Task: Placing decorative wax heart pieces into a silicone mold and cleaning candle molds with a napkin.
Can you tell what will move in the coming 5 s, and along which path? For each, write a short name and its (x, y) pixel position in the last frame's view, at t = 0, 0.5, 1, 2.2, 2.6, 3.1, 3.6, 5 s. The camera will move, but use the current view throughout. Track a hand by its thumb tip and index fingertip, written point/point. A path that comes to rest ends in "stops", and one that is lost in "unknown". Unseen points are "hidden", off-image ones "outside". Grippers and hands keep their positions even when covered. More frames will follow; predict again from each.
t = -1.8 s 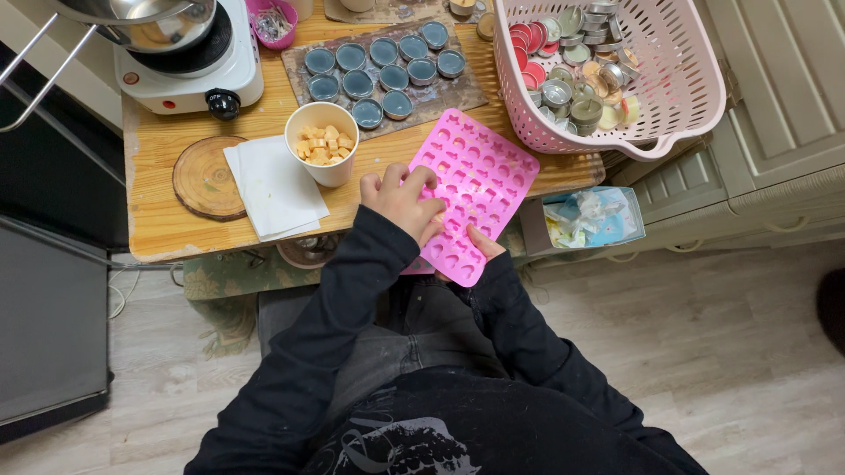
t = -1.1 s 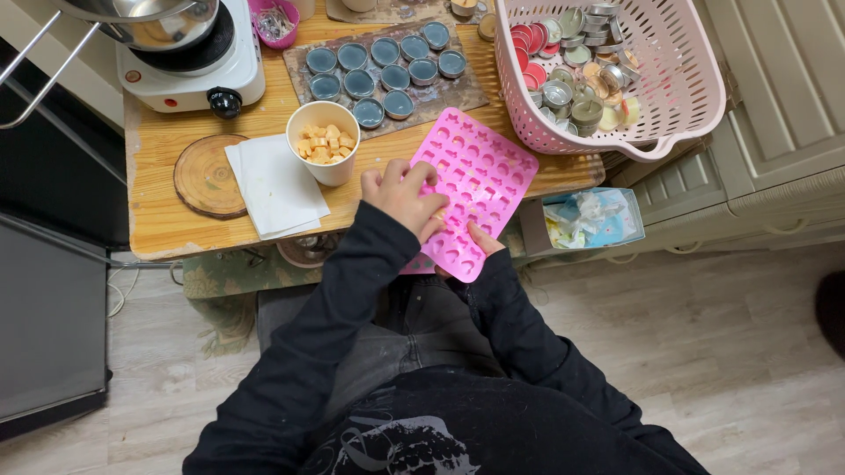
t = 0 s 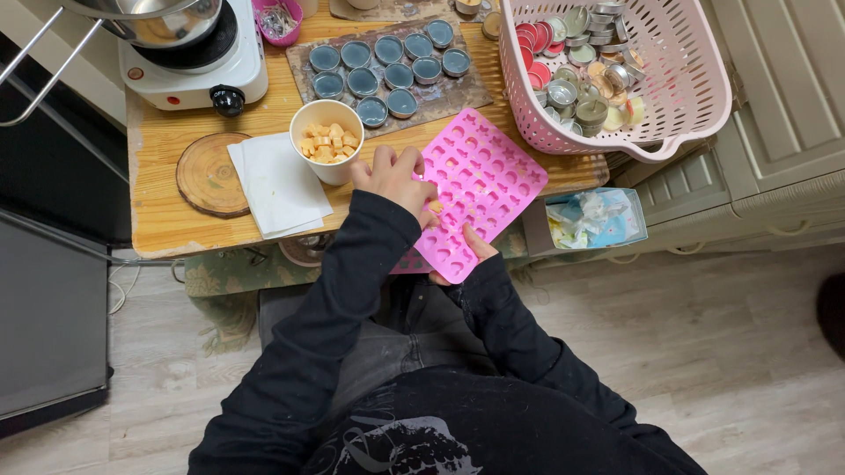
pink silicone mold: (471, 194) (468, 196) (466, 200) (462, 202) (455, 205) (452, 209) stops
small orange wax piece: hidden hidden (385, 223) (385, 223) (385, 223) (367, 223) hidden hidden
left hand: (433, 225)/(431, 203) (439, 221)/(431, 206) (411, 173)/(402, 149) (388, 230)/(397, 226) (386, 231)/(390, 220) (379, 231)/(384, 225) (380, 231)/(381, 215) (400, 233)/(400, 222)
right hand: (470, 223)/(437, 219) (471, 224)/(436, 218) (475, 231)/(448, 225) (482, 268)/(480, 291) (409, 228)/(393, 207) (387, 230)/(377, 213) (376, 218)/(379, 209) (407, 237)/(393, 210)

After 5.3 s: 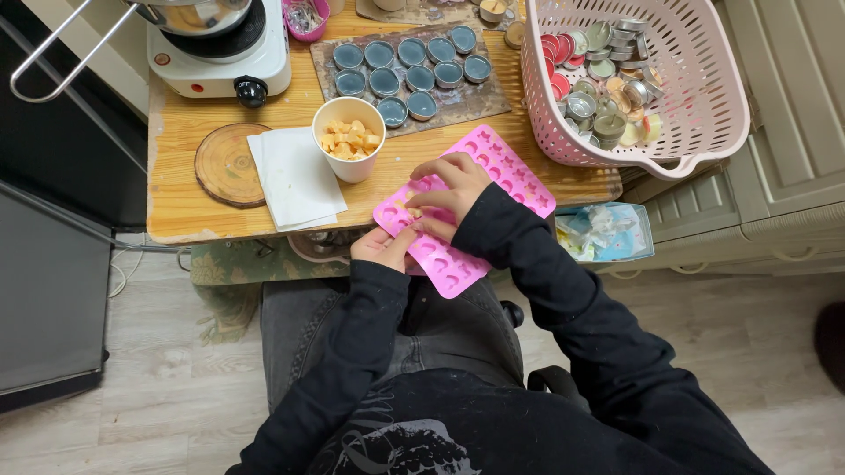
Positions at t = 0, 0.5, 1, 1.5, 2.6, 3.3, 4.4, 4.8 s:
pink silicone mold: (466, 210) (461, 213) (463, 217) (465, 213) (453, 216) (443, 197) (477, 202) (485, 191)
small orange wax piece: (415, 212) (397, 154) hidden hidden hidden hidden hidden hidden
small orange wax piece: (400, 205) (400, 205) (400, 205) (402, 214) (385, 129) hidden hidden hidden
left hand: (416, 228)/(415, 215) (409, 230)/(410, 219) (408, 219)/(413, 212) (401, 218)/(403, 207) (395, 214)/(397, 205) (386, 184)/(370, 176) (416, 250)/(413, 254) (444, 234)/(448, 236)
right hand: (421, 227)/(413, 206) (402, 159)/(402, 148) (405, 155)/(402, 135) (408, 221)/(403, 195) (398, 132)/(399, 122) (446, 188)/(438, 171) (526, 231)/(501, 234) (580, 229)/(515, 205)

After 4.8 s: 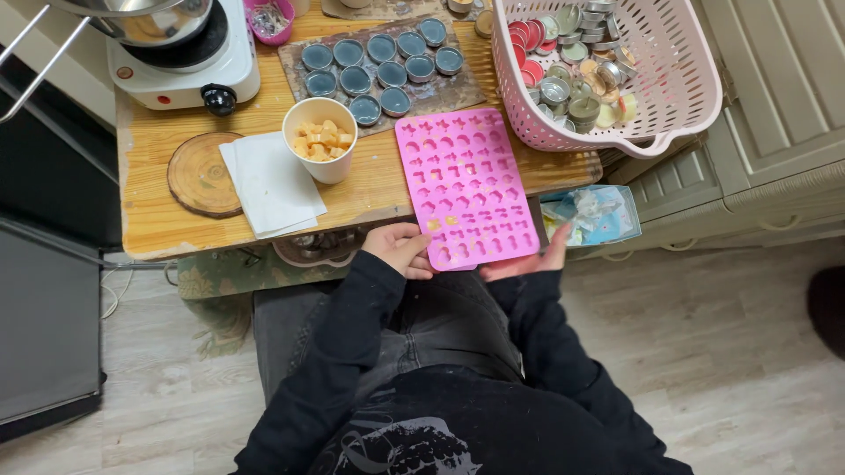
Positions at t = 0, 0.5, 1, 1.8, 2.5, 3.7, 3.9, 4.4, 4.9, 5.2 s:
left hand: (428, 235)/(433, 237) (432, 224)/(420, 211) (461, 229)/(457, 211) (465, 232)/(460, 220) (453, 228)/(452, 209) (313, 123)/(295, 104) (341, 145)/(316, 123) (443, 231)/(436, 208) stops
right hand: (562, 221)/(497, 201) (473, 235)/(464, 227) (473, 231)/(460, 230) (474, 233)/(455, 231) (463, 231)/(448, 234) (453, 226)/(448, 220) (451, 228)/(444, 227) (454, 227)/(438, 230) (452, 224)/(433, 231) (451, 222)/(430, 224)

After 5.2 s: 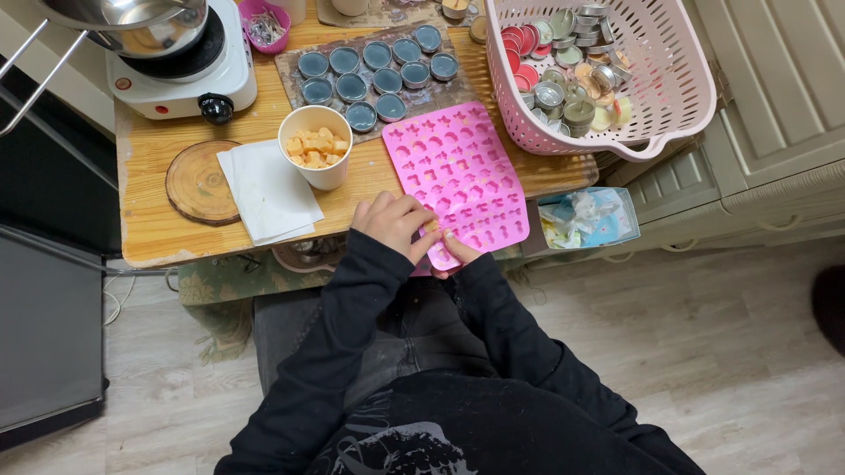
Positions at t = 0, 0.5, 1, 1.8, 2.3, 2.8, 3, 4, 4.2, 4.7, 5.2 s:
pink silicone mold: (457, 185) (457, 185) (461, 184) (504, 216) (564, 187) (647, 15) (568, 78) (570, 70) (603, 25) (606, 37) (611, 24)
small orange wax piece: (432, 226) (407, 197) hidden hidden hidden hidden hidden hidden hidden hidden hidden
left hand: (438, 235)/(431, 219) (414, 202)/(403, 194) (332, 147)/(313, 122) (446, 196)/(422, 176) (495, 163)/(492, 152) unknown
right hand: (449, 228)/(428, 231) (453, 229)/(440, 226) (471, 226)/(462, 226) (538, 251)/(530, 250) (624, 237)/(617, 217) (699, 29)/(697, 23) (683, 60)/(679, 48) (618, 82)/(634, 98) (661, 24)/(659, 45) (681, 15)/(692, 24) (677, 6)/(682, 26)

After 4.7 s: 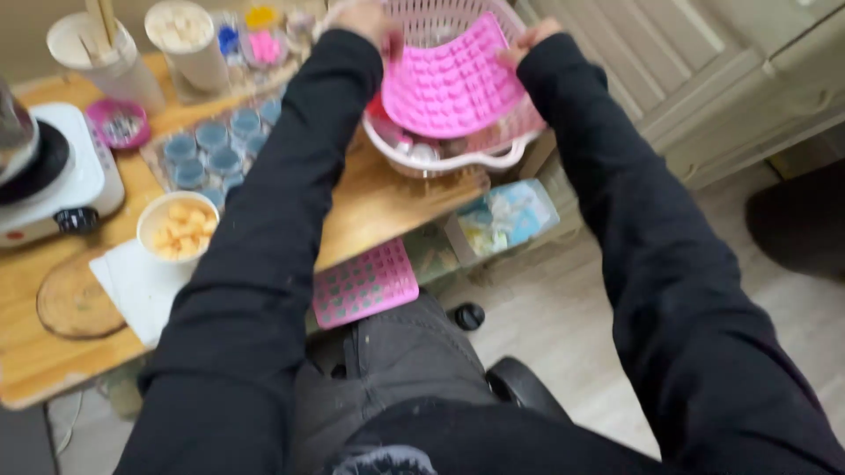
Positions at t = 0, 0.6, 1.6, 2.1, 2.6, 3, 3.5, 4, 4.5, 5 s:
pink silicone mold: (449, 86) (447, 76) (461, 76) (435, 101) (438, 126) (432, 136) (446, 134) (448, 111) (454, 103) (438, 88)
left hand: (393, 44)/(395, 44) (383, 50)/(387, 51) (386, 31)/(393, 18) (384, 73)/(391, 70) (407, 87)/(406, 81) (424, 81)/(419, 77) (390, 87)/(387, 83) (394, 90)/(389, 84) (390, 72)/(386, 65) (375, 67)/(374, 67)
right hand: (505, 52)/(518, 56) (496, 48)/(507, 62) (505, 61)/(504, 72) (484, 51)/(479, 57) (468, 67)/(465, 78) (451, 78)/(445, 84) (506, 67)/(503, 75) (504, 80)/(505, 88) (516, 64)/(503, 72) (523, 53)/(513, 63)

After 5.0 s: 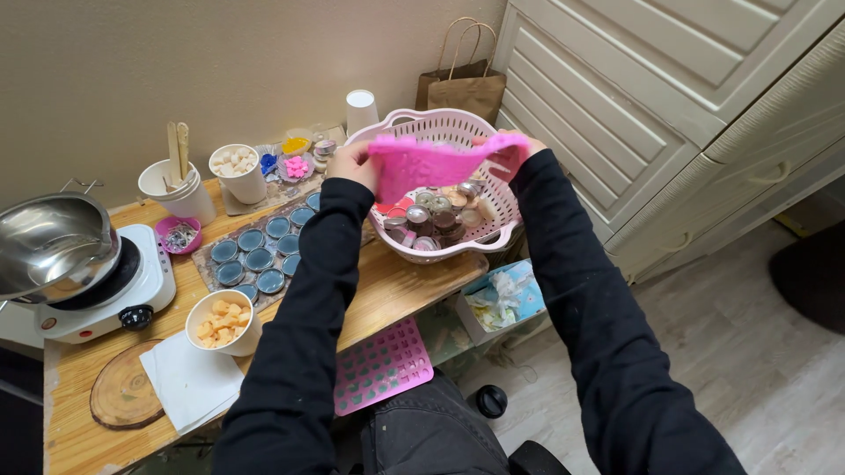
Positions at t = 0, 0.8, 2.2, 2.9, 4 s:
pink silicone mold: (436, 162) (425, 171) (344, 328) (343, 326) (333, 321)
left hand: (382, 151)/(382, 151) (361, 179)/(367, 163) (337, 392)/(276, 350) (272, 374)/(197, 372) (204, 416)/(179, 428)
right hand: (506, 130)/(498, 138) (475, 157)/(469, 139) (389, 366)/(397, 291) (393, 363)/(392, 307) (227, 452)/(217, 432)

